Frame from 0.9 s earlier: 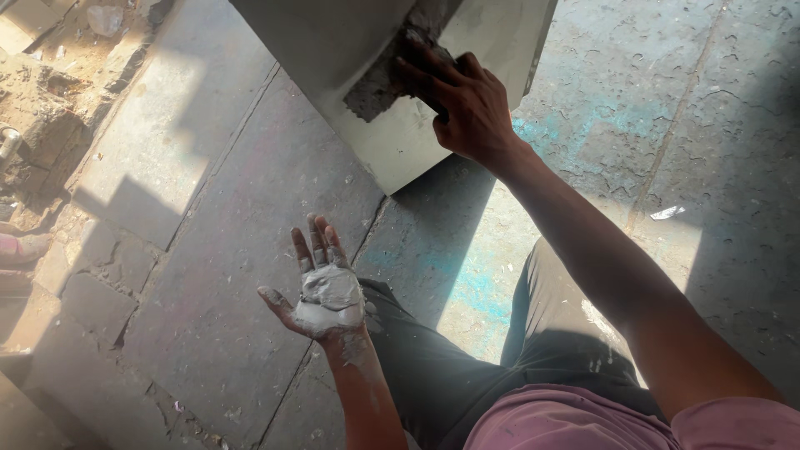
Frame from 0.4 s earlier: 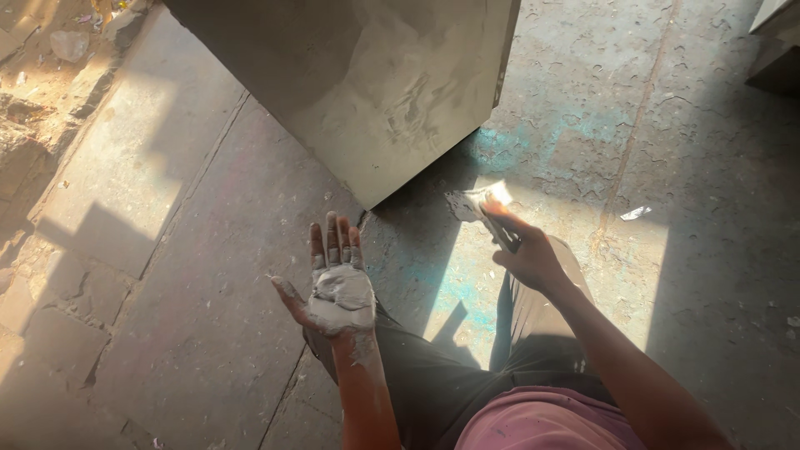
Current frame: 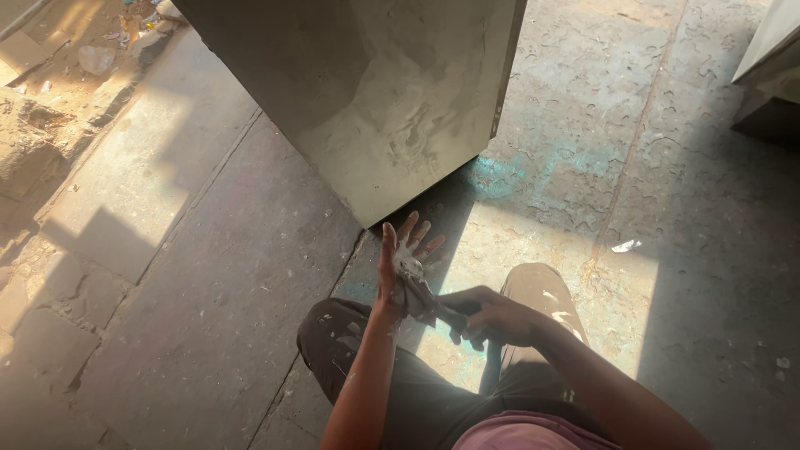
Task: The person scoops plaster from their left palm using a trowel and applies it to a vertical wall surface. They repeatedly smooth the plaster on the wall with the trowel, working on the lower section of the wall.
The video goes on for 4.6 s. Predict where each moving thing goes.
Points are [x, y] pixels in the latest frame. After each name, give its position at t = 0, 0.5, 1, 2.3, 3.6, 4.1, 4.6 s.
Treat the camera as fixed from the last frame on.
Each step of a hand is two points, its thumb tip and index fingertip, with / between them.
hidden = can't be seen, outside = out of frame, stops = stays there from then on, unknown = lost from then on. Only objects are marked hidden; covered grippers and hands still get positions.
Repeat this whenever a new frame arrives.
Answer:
plaster-coated flat metal trowel: [425, 300] outside [418, 53] hidden [482, 266] [446, 294] [426, 305]
lump of grey plaster: [406, 271] [377, 297] [347, 333] [342, 310] hidden [394, 293] [394, 280]
left hand: [382, 232]/[412, 218] [336, 258]/[363, 240] [300, 298]/[330, 276] [304, 280]/[336, 259] [404, 290]/[394, 216] [316, 280]/[360, 215] [354, 257]/[390, 205]
right hand: [472, 333]/[434, 305] [457, 50]/[422, 4] [440, 93]/[415, 51] unknown

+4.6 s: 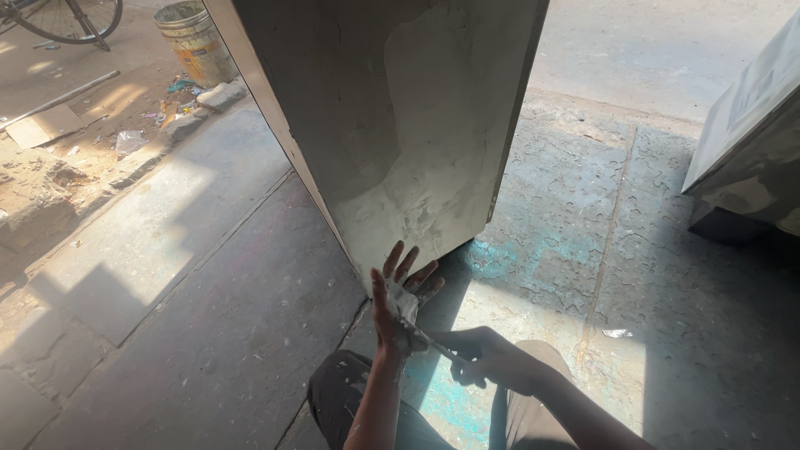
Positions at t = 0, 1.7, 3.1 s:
plaster-coated flat metal trowel: [425, 339] [421, 42] [428, 320]
lump of grey plaster: [401, 306] [300, 412] [396, 299]
left hand: [373, 276]/[401, 246] [245, 381]/[287, 346] [336, 283]/[368, 229]
right hand: [468, 371]/[434, 333] [482, 63]/[450, 28] [436, 361]/[433, 309]

